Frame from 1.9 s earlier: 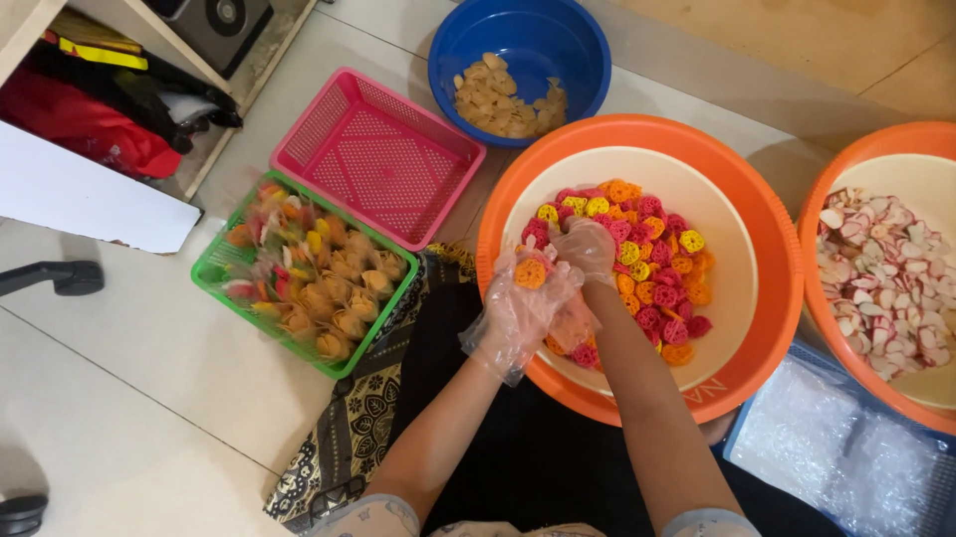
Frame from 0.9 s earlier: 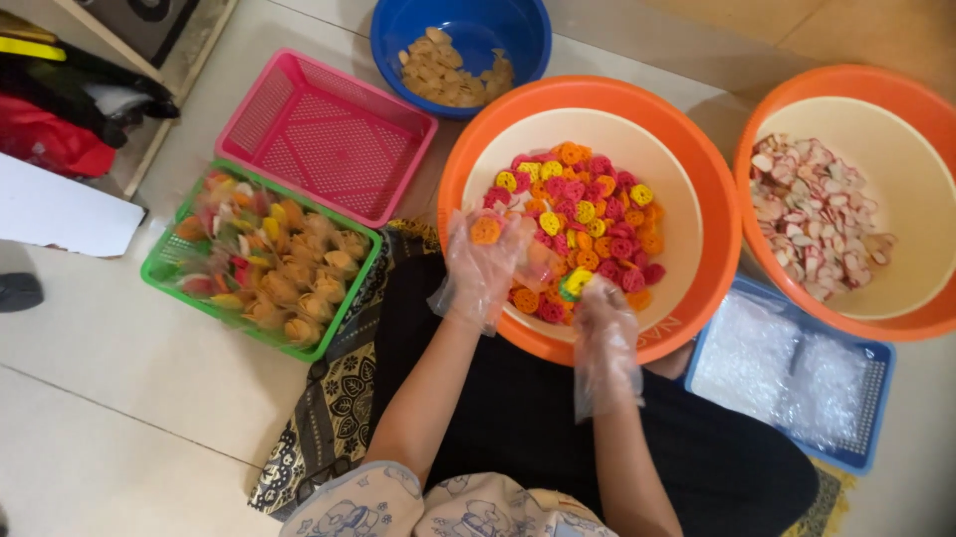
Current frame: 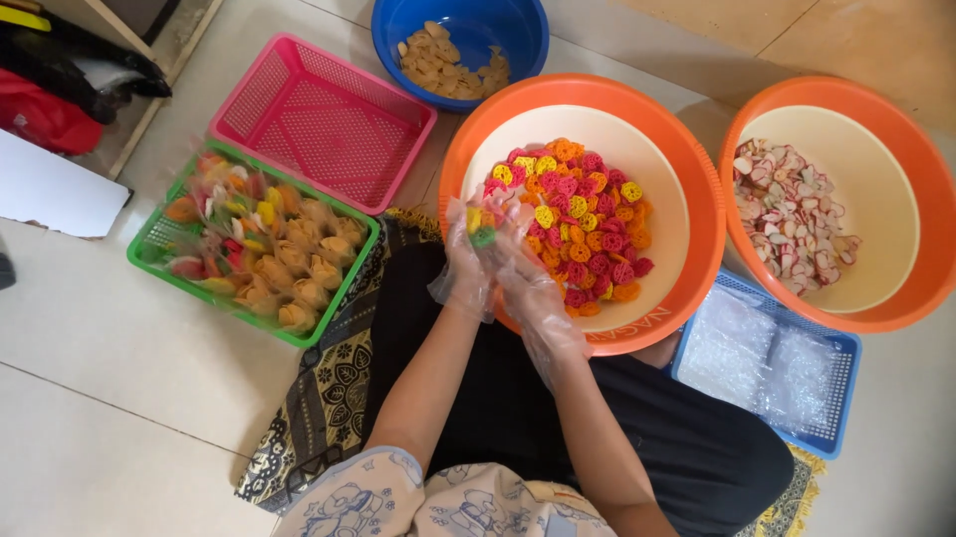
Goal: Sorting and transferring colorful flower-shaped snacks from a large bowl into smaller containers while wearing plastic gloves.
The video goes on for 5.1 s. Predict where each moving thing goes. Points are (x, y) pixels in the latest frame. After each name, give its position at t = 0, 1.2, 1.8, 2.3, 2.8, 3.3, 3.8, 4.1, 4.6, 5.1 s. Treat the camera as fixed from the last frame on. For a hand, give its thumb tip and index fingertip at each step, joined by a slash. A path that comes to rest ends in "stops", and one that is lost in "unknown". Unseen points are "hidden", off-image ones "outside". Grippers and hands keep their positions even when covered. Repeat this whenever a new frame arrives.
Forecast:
clear plastic snack bag: (490, 224) (492, 221) (499, 215) (499, 215) (495, 214) (508, 220) (534, 244) (529, 241) (538, 241) (522, 227)
yellow and green flower snacks: (480, 228) (478, 222) (488, 211) (489, 208) (483, 207) (494, 214) (518, 265) (509, 261) (513, 264) (502, 258)
left hand: (466, 207)/(479, 198) (479, 201)/(499, 197) (505, 198)/(502, 190) (486, 202)/(497, 203) (471, 202)/(489, 195) (449, 202)/(488, 199) (527, 243)/(521, 222) (489, 218)/(505, 216) (503, 212)/(525, 213) (466, 209)/(508, 203)
right hand: (495, 262)/(493, 242) (496, 256)/(498, 228) (504, 288)/(491, 228) (488, 268)/(488, 248) (496, 291)/(493, 241) (543, 231)/(545, 219) (570, 236)/(563, 225) (576, 224)/(564, 222) (588, 210)/(593, 179) (546, 266)/(551, 250)

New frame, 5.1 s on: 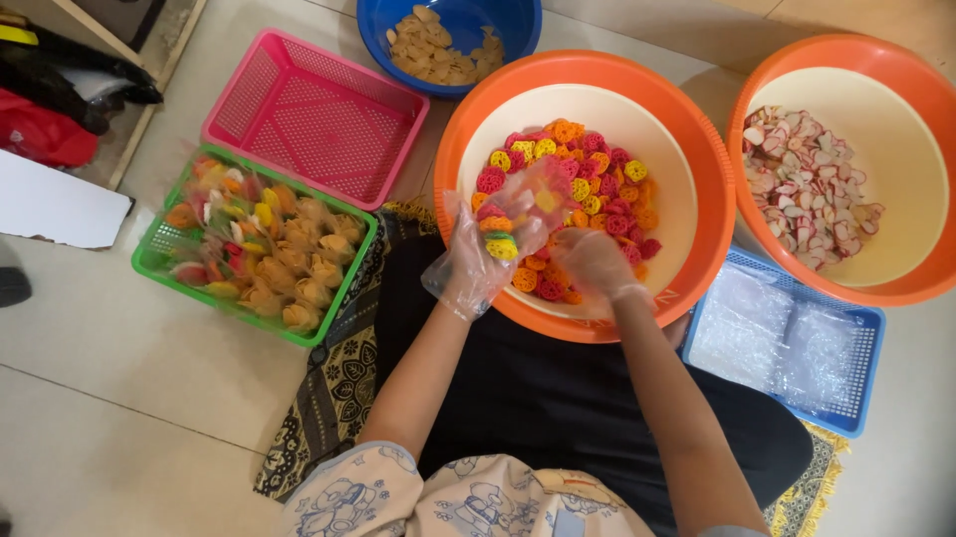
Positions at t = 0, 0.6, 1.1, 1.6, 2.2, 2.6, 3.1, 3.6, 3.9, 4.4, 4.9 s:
clear plastic snack bag: (520, 212) (521, 213) (522, 214) (519, 217) (516, 213) (527, 215) (530, 219) (533, 224) (533, 236) (535, 243) (535, 248)
yellow and green flower snacks: (500, 245) (502, 246) (499, 248) (499, 252) (497, 247) (504, 248) (510, 252) (511, 257) (511, 261) (514, 265) (517, 269)
pink and orange flower snacks: hidden hidden hidden hidden hidden (584, 221) (638, 198) (603, 201) (570, 225) (551, 237) (548, 245)
left hand: (460, 197)/(504, 188) (461, 196)/(508, 188) (458, 200)/(502, 191) (457, 201)/(504, 190) (454, 203)/(499, 191) (464, 198)/(510, 188) (476, 201)/(517, 193) (480, 202)/(515, 197) (485, 207)/(518, 199) (488, 208)/(522, 204) (494, 209)/(523, 204)
right hand: (548, 250)/(552, 233) (525, 267)/(536, 257) (514, 230)/(514, 247) (504, 228)/(503, 234) (509, 220)/(516, 218) (582, 226)/(577, 213) (639, 212)/(639, 193) (593, 211)/(601, 183) (570, 224)/(565, 207) (570, 220)/(557, 210) (572, 250)/(552, 242)

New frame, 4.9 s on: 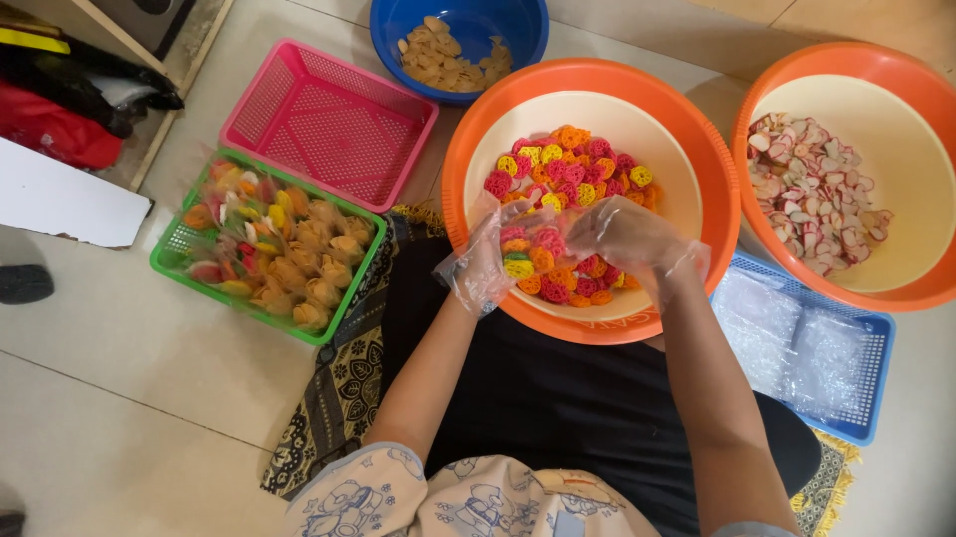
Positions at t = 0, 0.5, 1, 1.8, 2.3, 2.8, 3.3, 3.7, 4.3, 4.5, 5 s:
yellow and green flower snacks: (518, 265) (516, 264) (521, 263) (520, 239) (518, 249) (517, 248) (512, 245) (508, 245) stops
left hand: (497, 207)/(525, 202) (498, 205)/(525, 200) (490, 201)/(525, 197) (499, 200)/(530, 205) (543, 250)/(529, 207) (538, 252)/(529, 206) (507, 198)/(515, 209) (501, 187)/(517, 205) (495, 196)/(524, 208) stops
right hand: (571, 245)/(552, 238) (593, 240)/(573, 233) (574, 236)/(551, 231) (583, 217)/(546, 206) (581, 255)/(551, 233) (587, 253)/(554, 233) (583, 233)/(560, 235) (632, 191)/(622, 186) (568, 229)/(571, 226) (569, 220)/(577, 218) (590, 232)/(595, 210)

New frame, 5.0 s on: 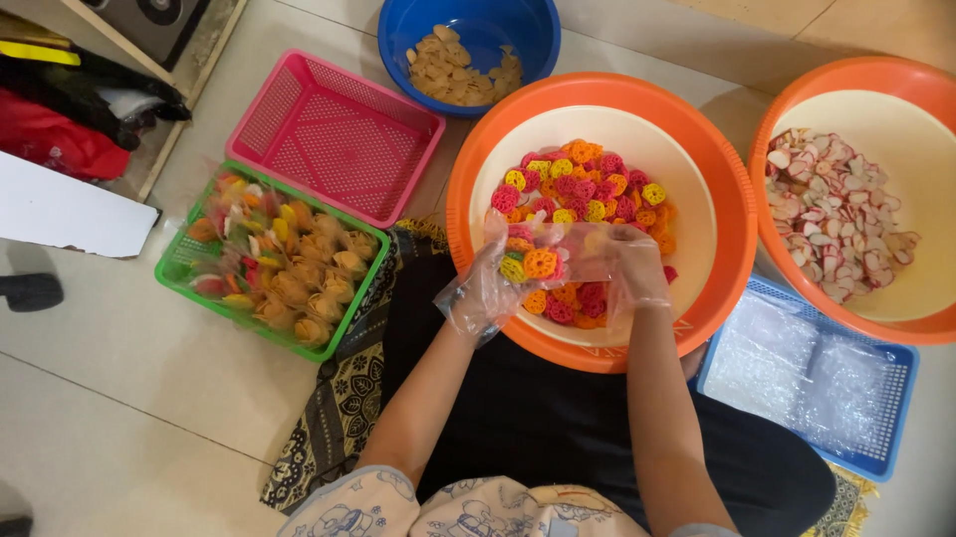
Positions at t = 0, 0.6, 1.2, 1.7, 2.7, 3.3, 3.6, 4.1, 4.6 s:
pink and orange flower snacks: (541, 264) (543, 264) (541, 259) (525, 262) (532, 262) (528, 262) (530, 263) (527, 264) (519, 255)
yellow flower snack: hidden (637, 260) (588, 241) (538, 260) (546, 265) (544, 258) (544, 250) (541, 254) (531, 248)
left hand: (502, 218)/(534, 232) (505, 221)/(527, 233) (509, 226)/(510, 231) (504, 203)/(524, 211) (500, 212)/(534, 221) (512, 223)/(547, 222) (522, 233)/(544, 213) (511, 233)/(540, 217) (487, 224)/(505, 218)
right hand: (602, 255)/(608, 231) (634, 264)/(649, 256) (595, 252)/(596, 241) (574, 255)/(559, 231) (550, 269)/(547, 234) (551, 252)/(559, 243) (551, 263)/(558, 244) (551, 265)/(548, 238) (577, 289)/(565, 271)

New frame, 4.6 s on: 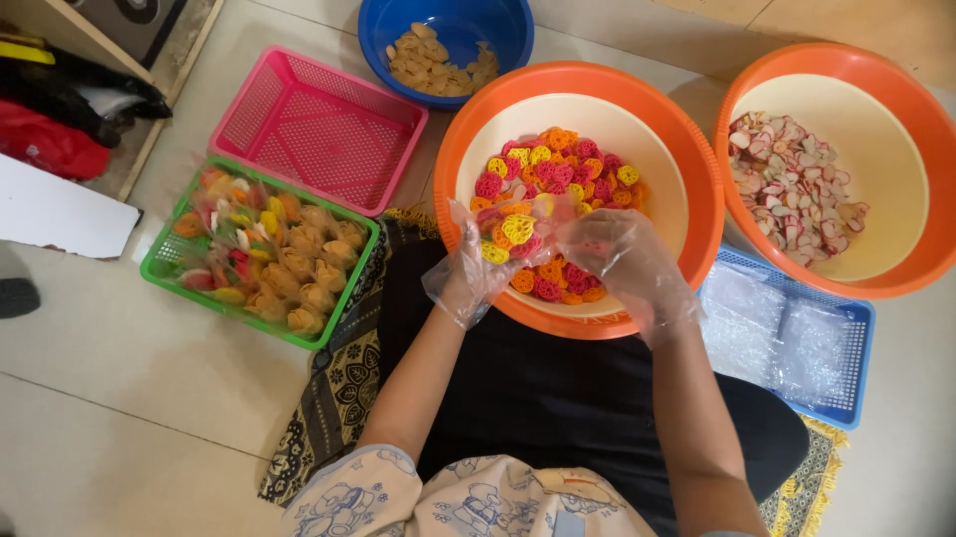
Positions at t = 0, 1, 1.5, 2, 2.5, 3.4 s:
clear plastic snack bag: (521, 230) (563, 256) (497, 238) (221, 243) (95, 222) (126, 233)
yellow flower snack: (517, 228) (566, 257) (497, 238) (226, 246) (106, 216) (128, 229)
left hand: (474, 205)/(490, 201) (534, 243)/(529, 214) (484, 204)/(495, 201) (178, 203)/(194, 213) (44, 255)/(66, 244) (211, 266)/(217, 248)
right hand: (564, 253)/(552, 237) (568, 242)/(578, 231) (484, 235)/(484, 217) (228, 237)/(221, 215) (68, 204)/(66, 191) (118, 212)/(156, 212)

